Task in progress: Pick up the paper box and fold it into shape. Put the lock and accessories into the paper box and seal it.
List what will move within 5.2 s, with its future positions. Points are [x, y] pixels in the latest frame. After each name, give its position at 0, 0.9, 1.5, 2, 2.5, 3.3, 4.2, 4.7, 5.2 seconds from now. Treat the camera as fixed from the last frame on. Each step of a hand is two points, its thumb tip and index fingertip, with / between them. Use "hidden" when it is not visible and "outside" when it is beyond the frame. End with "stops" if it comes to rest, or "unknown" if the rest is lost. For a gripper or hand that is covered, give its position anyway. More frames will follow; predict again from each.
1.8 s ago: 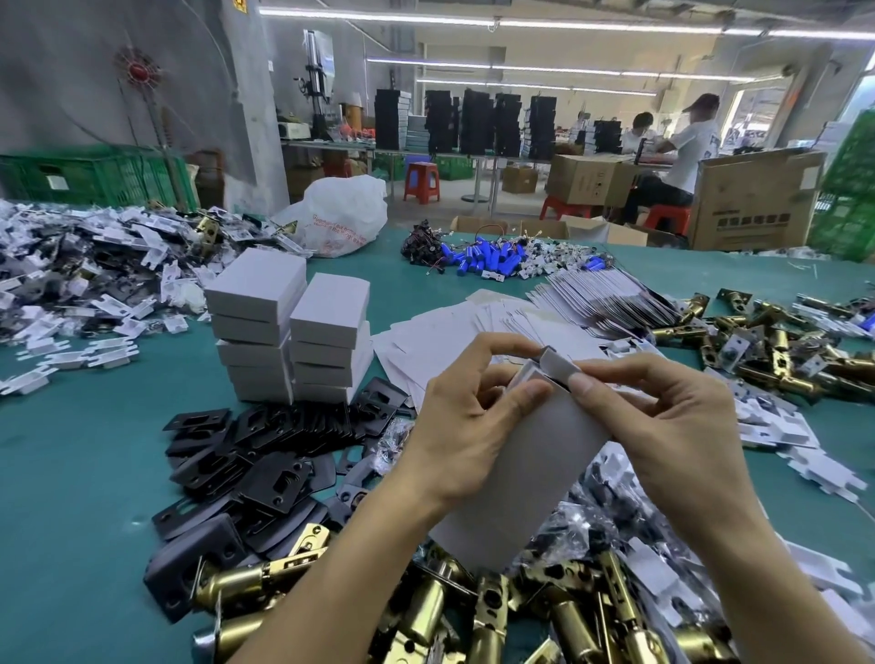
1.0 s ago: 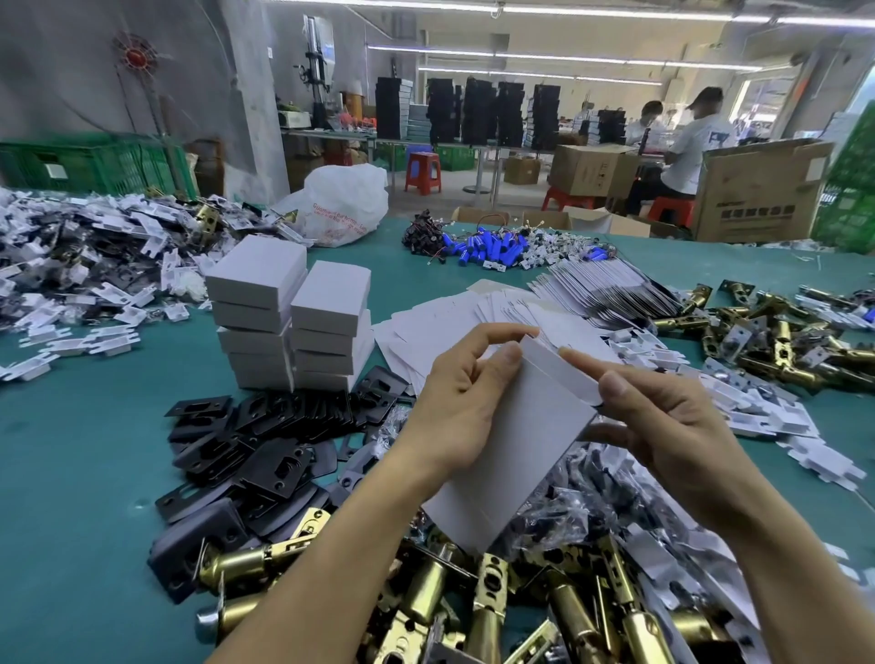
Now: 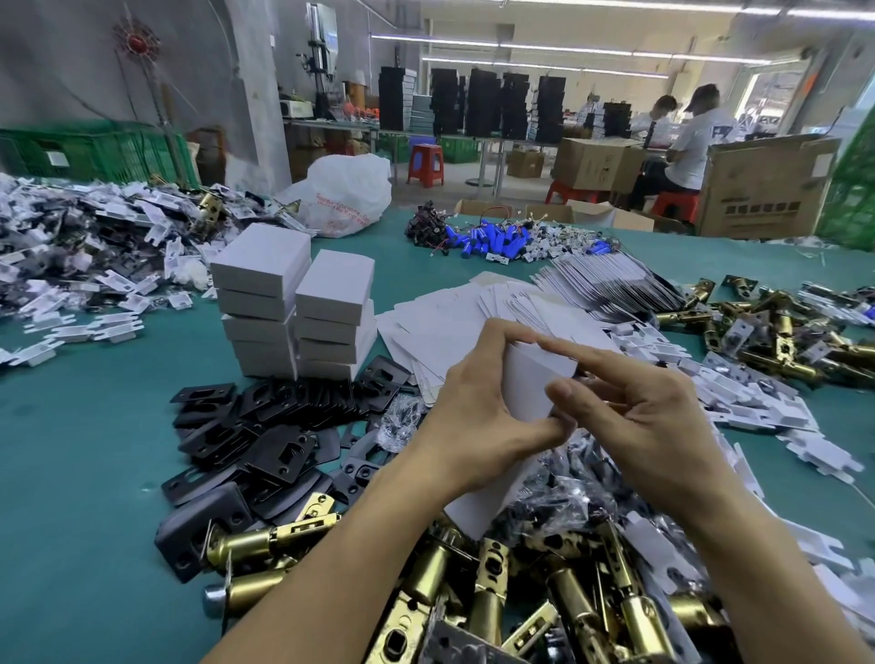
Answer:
white paper box: [526, 404] [516, 371] [521, 344] [482, 352] [456, 323] [333, 249] [449, 301] [476, 395] [493, 410]
brass door latch: [267, 544] [267, 544] [267, 544] [267, 544] [267, 544] hidden [561, 338] [586, 293] [593, 319]
left hand: [570, 402]/[538, 343] [551, 383]/[525, 322] [466, 287]/[526, 368] [524, 328]/[511, 319] [504, 301]/[480, 302] [394, 248]/[361, 241] [501, 350]/[454, 277] [506, 451]/[521, 373] [482, 434]/[531, 419]
right hand: [546, 381]/[542, 330] [533, 389]/[525, 344] [538, 384]/[568, 290] [493, 440]/[498, 327] [476, 440]/[473, 350] [311, 547]/[302, 492] [583, 298]/[587, 288] [646, 262]/[640, 258] [633, 294]/[622, 254]

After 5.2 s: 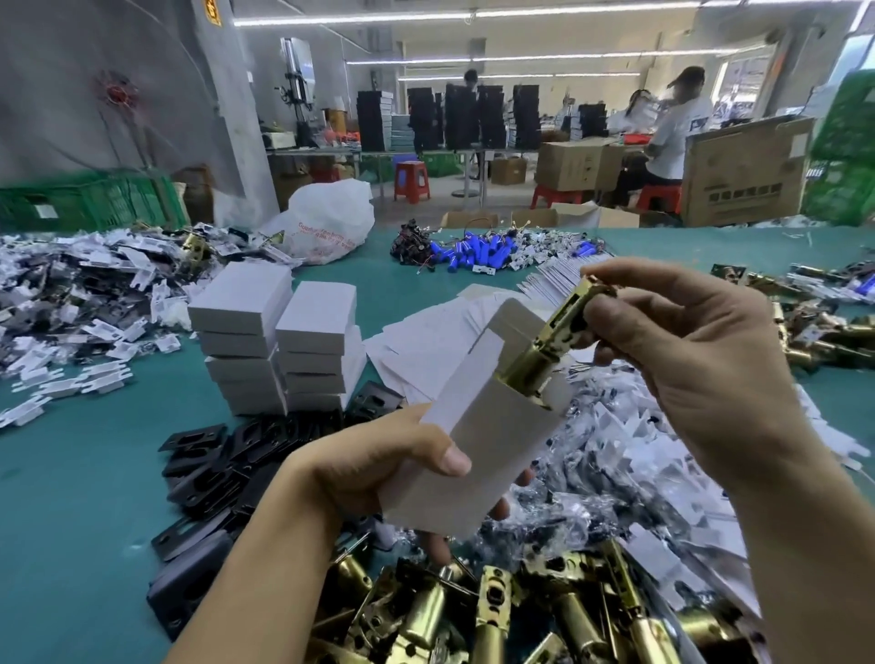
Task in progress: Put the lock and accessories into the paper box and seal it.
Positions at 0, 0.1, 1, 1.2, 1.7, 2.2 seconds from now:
white paper box: [476, 435] [477, 434] [466, 383] [394, 331] [401, 330] [432, 333]
left hand: [463, 464]/[517, 440] [455, 460]/[516, 446] [468, 422]/[509, 382] [415, 351]/[460, 306] [406, 338]/[441, 312] [485, 379]/[462, 333]
right hand: [598, 310]/[585, 268] [574, 320]/[566, 280] [582, 290]/[564, 306] [603, 385]/[581, 389] [660, 413]/[647, 381] [658, 401]/[641, 376]

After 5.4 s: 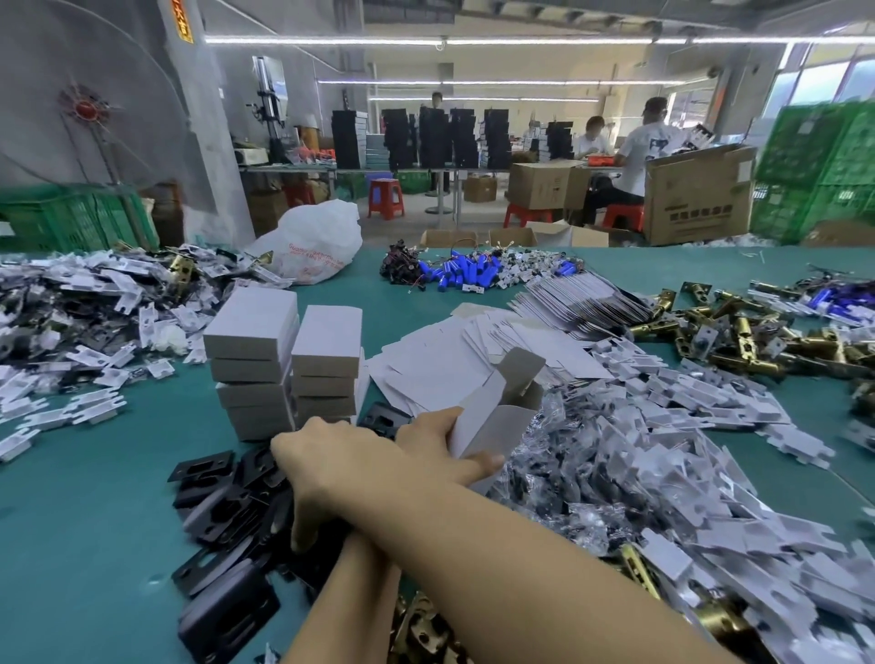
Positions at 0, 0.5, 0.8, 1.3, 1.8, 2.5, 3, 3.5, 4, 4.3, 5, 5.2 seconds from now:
white paper box: [495, 418] [465, 424] [478, 370] [462, 367] [477, 374] [481, 380] [479, 385] [488, 370] [428, 364] [453, 388] [473, 410] [473, 409]
black strike plate: hidden [439, 337] [546, 317] [473, 307] [477, 338] [474, 346] hidden hidden hidden hidden hidden hidden
small clear bag of screws: hidden hidden hidden hidden hidden hidden hidden hidden [563, 490] [547, 360] hidden hidden
left hand: [500, 451]/[480, 418] [495, 427]/[483, 405] [499, 417]/[485, 378] [504, 423]/[487, 373] [508, 434]/[494, 392] [517, 452]/[496, 397] [511, 454]/[495, 407] [497, 429]/[454, 411] [490, 426]/[455, 383] [494, 430]/[461, 399] [502, 445]/[489, 425] [508, 442]/[488, 422]

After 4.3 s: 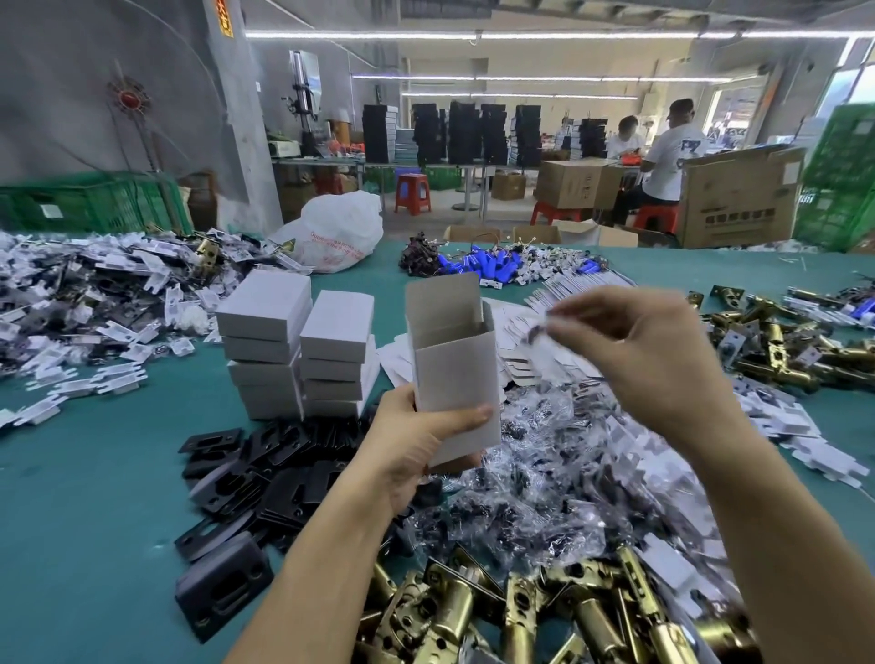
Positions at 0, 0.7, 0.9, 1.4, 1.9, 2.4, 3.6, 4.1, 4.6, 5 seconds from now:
white paper box: [455, 376] [475, 400] [473, 397] [509, 418] [540, 448] [540, 462] [533, 472] [532, 471] [517, 374] [377, 293]
left hand: [494, 420]/[465, 389] [503, 437]/[491, 416] [508, 434]/[489, 413] [531, 446]/[529, 422] [535, 434]/[518, 381] [525, 443]/[517, 420] [509, 411]/[515, 406] [522, 448]/[538, 408] [511, 386]/[492, 393] [387, 297]/[384, 317]
right hand: [539, 326]/[543, 321] [444, 321]/[466, 362] [444, 332]/[471, 382] [540, 408]/[521, 357] [559, 429]/[538, 404] [568, 392]/[550, 378] [558, 438]/[544, 411] [551, 439]/[543, 415] [561, 380]/[573, 329] [534, 406]/[527, 377]

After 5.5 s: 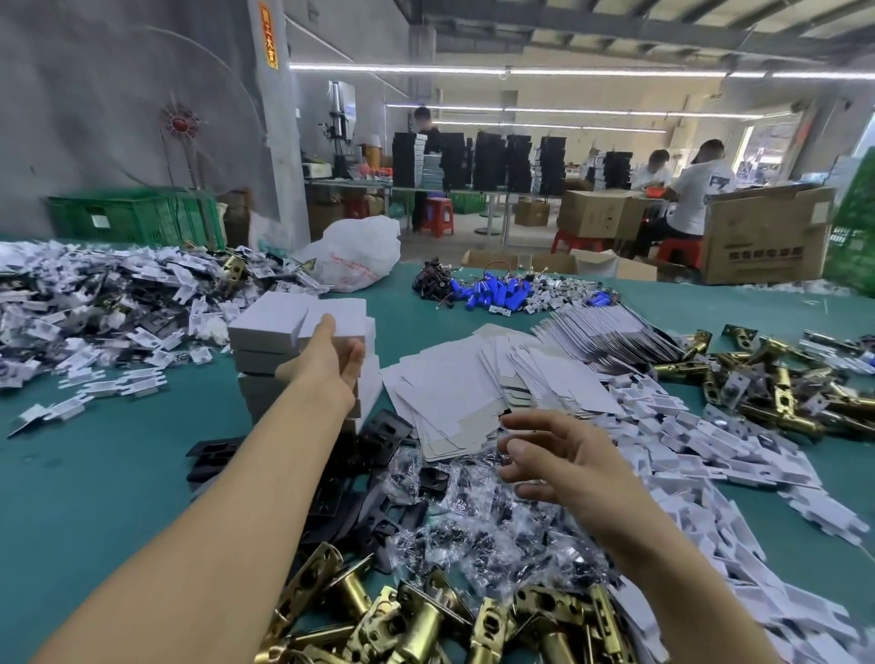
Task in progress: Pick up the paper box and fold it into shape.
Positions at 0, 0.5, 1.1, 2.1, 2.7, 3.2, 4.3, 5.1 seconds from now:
white paper box blank: [451, 404] [451, 404] [451, 404] [453, 400] [520, 405] [468, 433] [467, 447] [460, 408]
left hand: [336, 313]/[329, 337] [327, 318]/[302, 347] [337, 338]/[313, 369] [447, 424]/[443, 413] [586, 468]/[555, 437] [542, 513]/[516, 370] [526, 522]/[516, 388] [511, 423]/[451, 358]
right hand: [510, 447]/[503, 423] [510, 449]/[500, 428] [509, 451]/[500, 431] [515, 451]/[504, 434] [578, 448]/[553, 422] [532, 465]/[524, 422] [512, 486]/[535, 442] [484, 423]/[489, 404]

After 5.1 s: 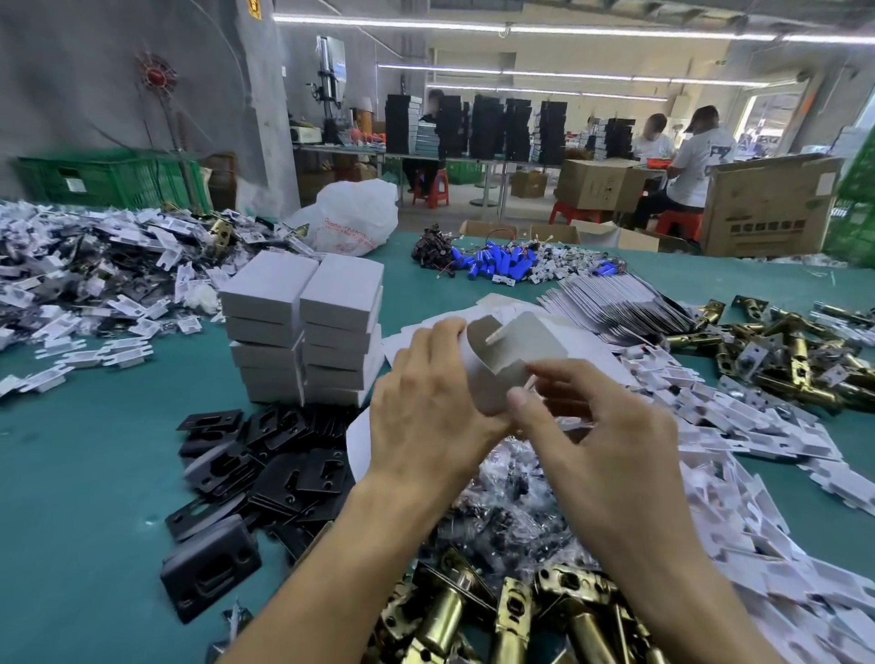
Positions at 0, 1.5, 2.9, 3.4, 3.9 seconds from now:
white paper box blank: [485, 376] [550, 413] [525, 405] [513, 382] [504, 377]
left hand: [536, 394]/[467, 324] [569, 459]/[547, 377] [531, 468]/[512, 345] [536, 429]/[482, 310] [548, 413]/[481, 302]
right hand: [511, 393]/[516, 373] [592, 349]/[598, 332] [555, 383]/[568, 362] [532, 391]/[527, 349] [515, 393]/[516, 363]

